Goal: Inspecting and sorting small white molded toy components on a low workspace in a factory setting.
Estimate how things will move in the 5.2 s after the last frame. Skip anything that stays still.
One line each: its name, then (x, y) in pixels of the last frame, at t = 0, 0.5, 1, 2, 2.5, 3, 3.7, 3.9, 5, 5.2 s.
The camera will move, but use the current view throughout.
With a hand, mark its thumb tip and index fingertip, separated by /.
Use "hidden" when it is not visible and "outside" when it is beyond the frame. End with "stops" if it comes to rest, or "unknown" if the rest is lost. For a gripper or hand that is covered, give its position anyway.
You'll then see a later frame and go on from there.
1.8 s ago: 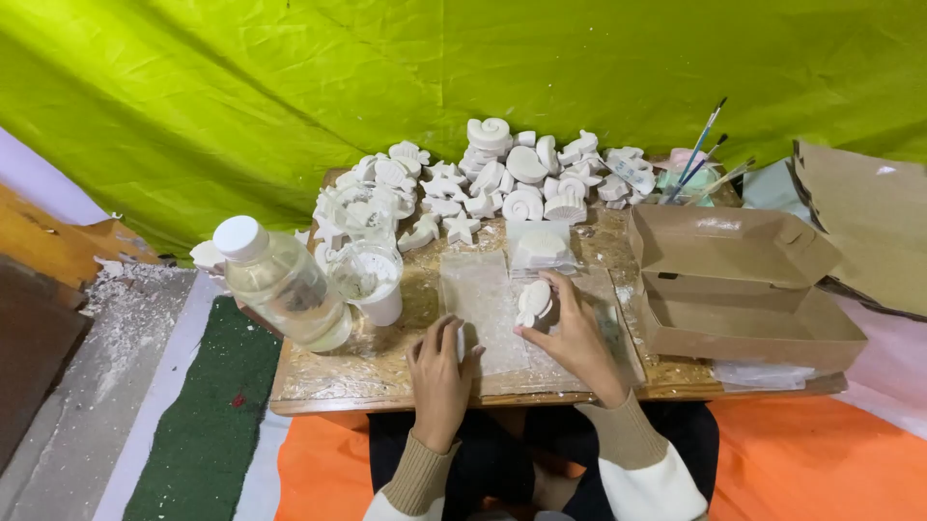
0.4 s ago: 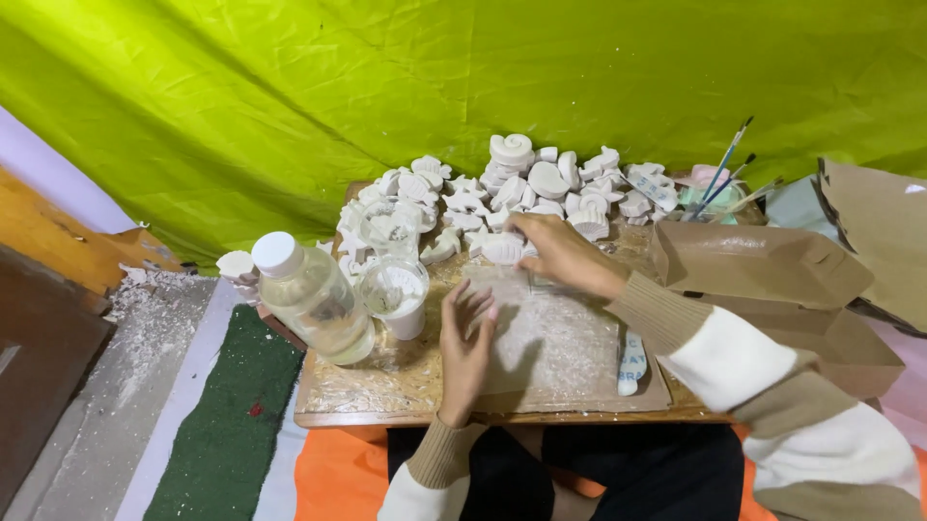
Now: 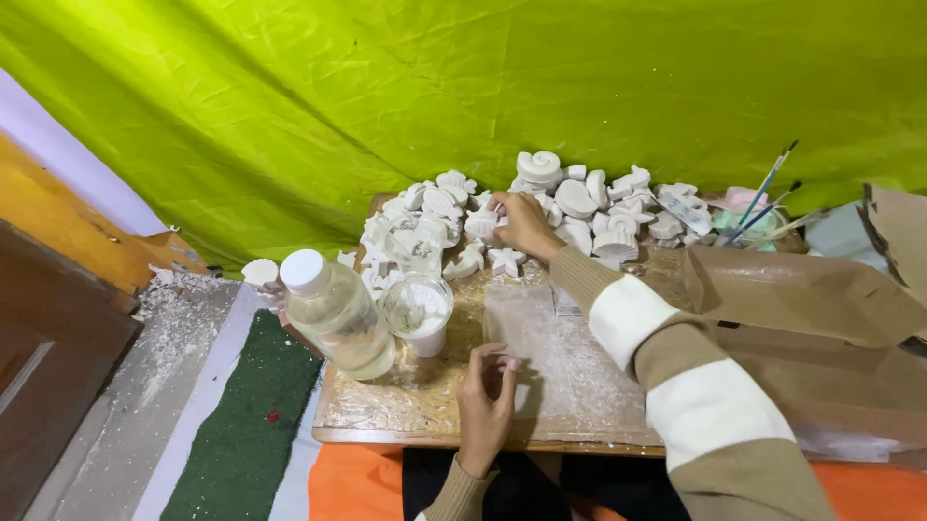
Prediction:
white plaster fish: hidden hidden hidden (533, 333) (592, 386) (587, 404) (577, 398) (576, 401) (519, 349) (531, 356)
left hand: (519, 367)/(510, 345) (523, 375)/(513, 349) (525, 377)/(514, 351) (512, 362)/(494, 325) (578, 389)/(577, 360) (576, 431)/(574, 375) (571, 418)/(572, 384) (567, 421)/(573, 397) (525, 361)/(499, 334) (535, 368)/(520, 336)
right hand: (491, 239)/(487, 209) (482, 238)/(479, 217) (473, 228)/(476, 209) (555, 331)/(531, 315) (607, 397)/(603, 366) (595, 433)/(613, 401) (589, 416)/(603, 384) (584, 414)/(599, 374) (537, 234)/(534, 219) (479, 217)/(468, 195)

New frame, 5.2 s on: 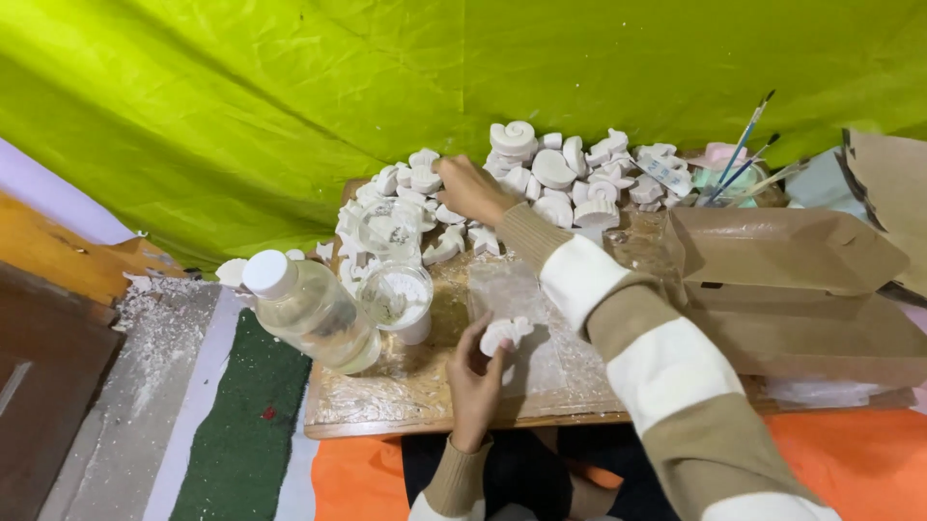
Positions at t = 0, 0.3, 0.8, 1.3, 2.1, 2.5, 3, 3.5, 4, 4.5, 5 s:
white plaster fish: (503, 334) (525, 348) (529, 345) (525, 345) stops
white plaster fish: (424, 179) (423, 180) (453, 205) (527, 352) (550, 357) (538, 378) (536, 380) (531, 375) (526, 368) (528, 379) (531, 378)
left hand: (512, 345)/(495, 313) (522, 353)/(517, 326) (520, 355)/(511, 318) (535, 359)/(511, 306) (544, 376)/(510, 322) (521, 380)/(509, 339) (522, 380)/(519, 362) (528, 389)/(516, 355) (510, 372)/(512, 353) (545, 394)/(510, 372) (544, 387)/(514, 375)
right hand: (446, 194)/(433, 172) (423, 197)/(422, 168) (481, 204)/(449, 185) (555, 345)/(508, 344) (580, 357)/(571, 338) (562, 387)/(564, 361) (562, 390)/(564, 371) (550, 387)/(561, 358) (540, 378)/(544, 354) (548, 385)/(546, 366) (560, 379)/(555, 355)

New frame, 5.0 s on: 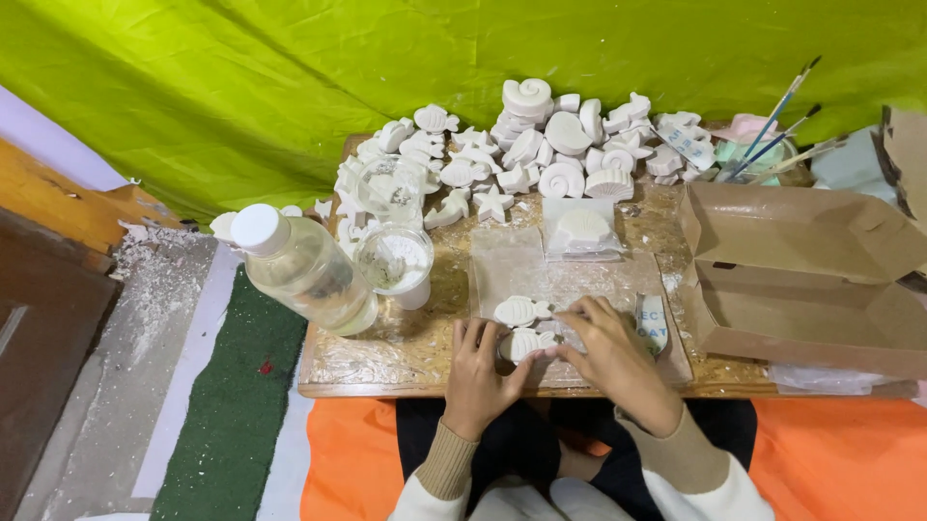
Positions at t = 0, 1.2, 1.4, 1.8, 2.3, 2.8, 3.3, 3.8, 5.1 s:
white plaster fish: (435, 119) (418, 119) (437, 141) (520, 316) (527, 341) (533, 345) (533, 347) (527, 346) (525, 325)
left hand: (539, 354)/(509, 341) (530, 339)/(490, 304) (531, 339)/(489, 296) (518, 346)/(476, 288) (507, 332)/(506, 330) (514, 348)/(518, 325) (531, 359)/(518, 331) (488, 331)/(497, 362) (521, 345)/(509, 311)
right hand: (557, 347)/(552, 323) (428, 128)/(420, 103) (444, 140)/(446, 131) (532, 304)/(523, 304) (555, 341)/(539, 320) (561, 344)/(551, 320) (556, 359)/(550, 331) (556, 338)/(550, 335) (496, 140)/(490, 135)

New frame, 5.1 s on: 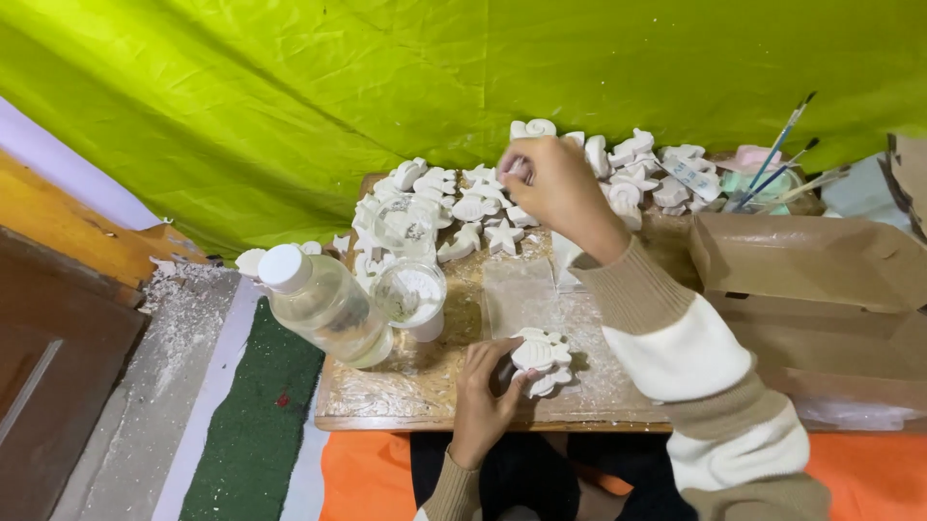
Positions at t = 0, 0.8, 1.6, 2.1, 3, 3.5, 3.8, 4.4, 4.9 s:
white plaster starfish: hidden (457, 192) (577, 200) (596, 243) (584, 264) (518, 363) (520, 375) (511, 362) (493, 348)
left hand: (534, 374)/(521, 341) (530, 372)/(516, 341) (534, 375)/(521, 341) (537, 375)/(520, 341) (538, 376)/(517, 335) (532, 390)/(505, 353) (525, 389)/(502, 354) (504, 373)/(499, 349) (483, 356)/(480, 332)
right hand: (505, 179)/(499, 174) (453, 219)/(451, 199) (575, 230)/(566, 185) (601, 264)/(593, 227) (606, 273)/(587, 247) (531, 380)/(525, 340) (533, 386)/(535, 351) (529, 381)/(520, 349) (514, 252)/(511, 230)

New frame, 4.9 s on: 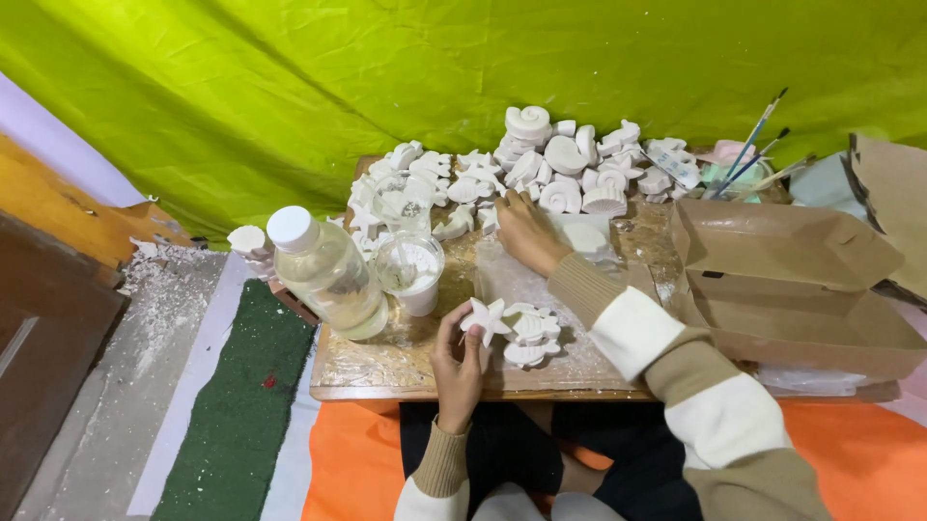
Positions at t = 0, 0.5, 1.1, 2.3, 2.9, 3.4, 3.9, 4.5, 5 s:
white plaster starfish: (487, 318) (490, 324) (495, 326) (526, 326) stops
white plaster starfish: (492, 217) (493, 220) (539, 284) (580, 335) (565, 341) (540, 356) (557, 368) (558, 367) (568, 361)
left hand: (476, 326)/(474, 303) (482, 326)/(479, 304) (486, 329)/(478, 305) (520, 330)/(514, 324) (533, 350)/(500, 311) (529, 362)/(524, 335) (539, 371)/(537, 342) (547, 368)/(547, 348) (514, 343)/(515, 330)
right hand: (505, 231)/(503, 209) (500, 236)/(504, 213) (551, 306)/(552, 267) (589, 362)/(605, 323) (562, 362)/(591, 328) (561, 396)/(572, 344) (574, 366)/(569, 349) (570, 387)/(570, 342) (584, 375)/(580, 340)

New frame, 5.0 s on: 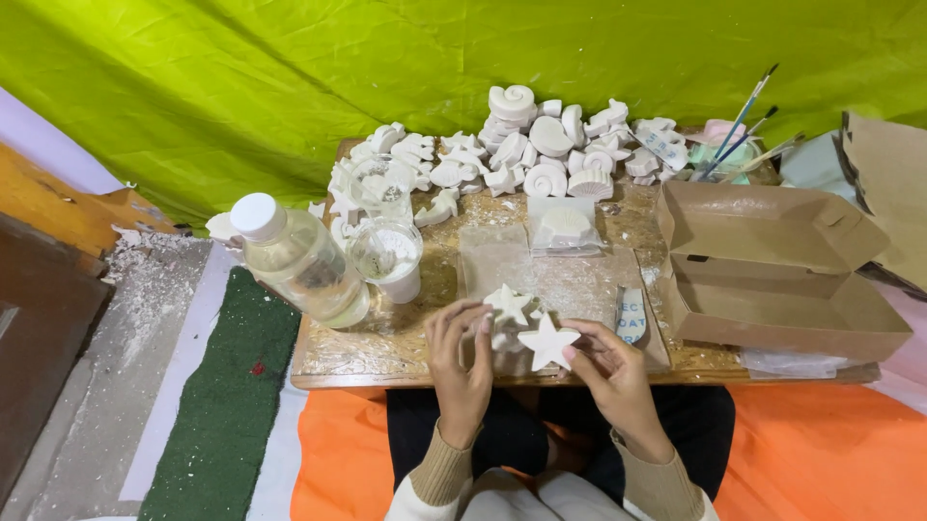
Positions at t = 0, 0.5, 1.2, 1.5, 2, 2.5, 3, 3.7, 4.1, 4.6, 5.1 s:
white plaster starfish: (507, 304) (501, 306) (473, 168) (469, 165) (474, 189) (479, 192) (484, 194) (478, 184) (476, 188) (472, 187) hidden
white plaster starfish: (547, 343) (594, 305) (525, 161) (518, 164) (501, 168) (501, 174) (506, 184) stops
left hand: (492, 324)/(493, 311) (515, 329)/(491, 298) (451, 174)/(479, 170) (468, 173)/(462, 157) (474, 210)/(474, 171) (489, 218)/(478, 174) (489, 212)/(480, 185) (471, 194)/(472, 173) (471, 197)/(469, 178) (469, 198)/(465, 170) (476, 185)/(463, 164)
right hand: (563, 356)/(560, 322) (621, 318)/(618, 304) (546, 163)/(545, 139) (528, 152)/(527, 137) (507, 178)/(501, 155) (514, 188)/(508, 168) (520, 193)/(512, 173) (519, 195)/(510, 177) (520, 194)/(512, 178) (524, 137)/(513, 125) (508, 157)/(505, 136)

